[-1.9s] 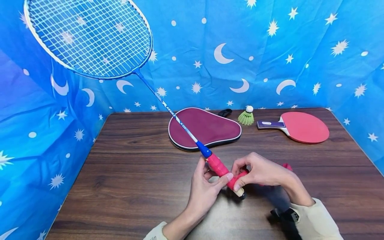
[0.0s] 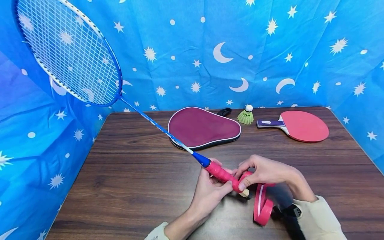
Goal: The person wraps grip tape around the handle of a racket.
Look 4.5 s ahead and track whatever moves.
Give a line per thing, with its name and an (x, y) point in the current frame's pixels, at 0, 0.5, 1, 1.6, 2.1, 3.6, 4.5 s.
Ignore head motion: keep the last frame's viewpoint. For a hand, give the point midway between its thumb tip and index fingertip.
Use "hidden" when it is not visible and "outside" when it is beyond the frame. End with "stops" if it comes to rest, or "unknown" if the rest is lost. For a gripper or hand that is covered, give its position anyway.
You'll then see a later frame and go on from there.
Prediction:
blue and white badminton racket: (135, 109) (140, 108) (136, 119) (136, 120) (142, 102) (135, 114) (139, 118)
pink-red grip tape: (260, 191) (261, 193) (261, 193) (262, 196) (261, 196) (264, 196) (268, 199)
left hand: (230, 173) (231, 175) (238, 180) (238, 179) (233, 171) (235, 175) (237, 179)
right hand: (239, 184) (241, 187) (243, 187) (245, 188) (245, 186) (244, 187) (247, 190)

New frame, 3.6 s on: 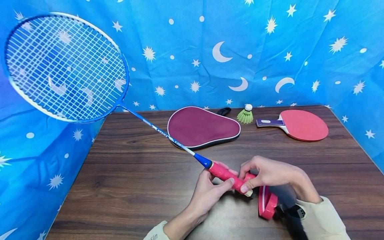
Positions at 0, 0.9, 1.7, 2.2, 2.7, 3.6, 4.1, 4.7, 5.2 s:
blue and white badminton racket: (134, 114) (138, 118) (140, 111) (139, 109) (145, 107) (131, 123) (129, 124) (134, 104) (125, 96)
pink-red grip tape: (264, 195) (268, 198) (266, 197) (263, 194) (262, 195) (248, 179) (254, 176) (253, 179) (245, 175)
left hand: (234, 175) (236, 179) (235, 181) (235, 179) (235, 181) (236, 178) (234, 173) (236, 176) (232, 167)
right hand: (244, 187) (247, 190) (245, 190) (242, 189) (243, 193) (245, 188) (251, 180) (245, 182) (238, 179)

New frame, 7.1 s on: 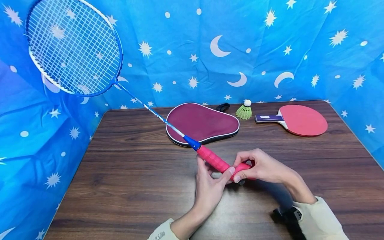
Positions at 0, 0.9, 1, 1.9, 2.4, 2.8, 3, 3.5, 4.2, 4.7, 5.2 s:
blue and white badminton racket: (130, 94) (134, 93) (134, 98) (140, 100) (129, 106) (129, 105) (125, 106) (126, 103) (122, 105) (121, 103) (144, 96)
pink-red grip tape: (242, 169) (244, 170) (244, 171) (246, 175) (246, 174) (245, 175) (244, 174) (242, 173) (248, 171) stops
left hand: (226, 161) (230, 163) (230, 164) (235, 169) (235, 170) (234, 169) (232, 168) (229, 163) (228, 165) (229, 167) (227, 160)
right hand: (238, 174) (240, 174) (240, 175) (242, 181) (242, 180) (241, 182) (240, 181) (240, 179) (244, 176) (240, 179) (242, 183)

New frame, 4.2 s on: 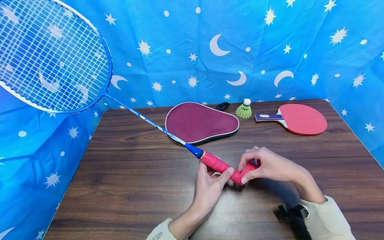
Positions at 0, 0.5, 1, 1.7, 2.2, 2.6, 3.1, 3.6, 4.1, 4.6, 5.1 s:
blue and white badminton racket: (121, 105) (120, 102) (143, 95) (129, 101) (135, 92) (141, 87) (137, 91) (140, 86) (140, 76) (148, 80) (142, 92)
pink-red grip tape: (248, 170) (247, 171) (248, 172) (248, 175) (246, 178) (247, 180) (247, 176) (246, 178) (250, 195) (249, 208) (249, 205)
left hand: (228, 164) (229, 166) (227, 159) (226, 160) (227, 163) (230, 164) (231, 160) (232, 167) (232, 168) (234, 166) (239, 172)
right hand: (243, 175) (240, 178) (241, 182) (241, 180) (238, 185) (242, 187) (243, 184) (243, 184) (241, 184) (244, 185) (247, 186)

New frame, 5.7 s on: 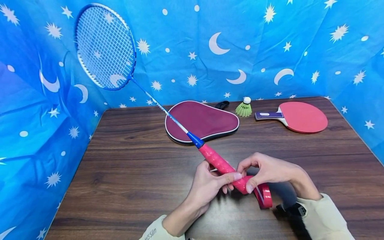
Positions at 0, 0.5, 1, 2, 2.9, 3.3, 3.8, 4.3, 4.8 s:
blue and white badminton racket: (143, 89) (146, 87) (133, 94) (113, 101) (131, 84) (147, 54) (140, 53) (159, 39) (146, 60)
pink-red grip tape: (262, 193) (260, 191) (255, 175) (252, 174) (238, 187) (239, 179) (238, 175) stops
left hand: (239, 172) (238, 169) (237, 170) (239, 173) (223, 178) (225, 166) (220, 158) (220, 151) (216, 157)
right hand: (244, 185) (244, 186) (248, 181) (245, 180) (229, 191) (229, 182) (228, 179) (226, 178) (230, 176)

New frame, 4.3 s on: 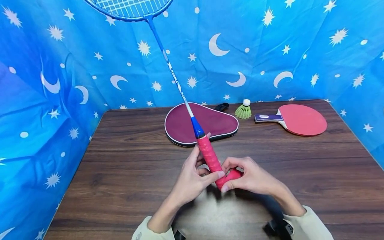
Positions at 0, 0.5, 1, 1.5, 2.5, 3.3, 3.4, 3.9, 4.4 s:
blue and white badminton racket: (159, 42) (146, 62) (154, 52) (184, 37) (192, 34) (196, 35) (188, 32) (179, 32) (177, 34)
pink-red grip tape: (233, 176) (235, 176) (238, 179) (236, 186) (234, 190) (234, 179) stops
left hand: (219, 153) (215, 158) (219, 163) (223, 166) (225, 164) (226, 164) (226, 164) (221, 162) (220, 161)

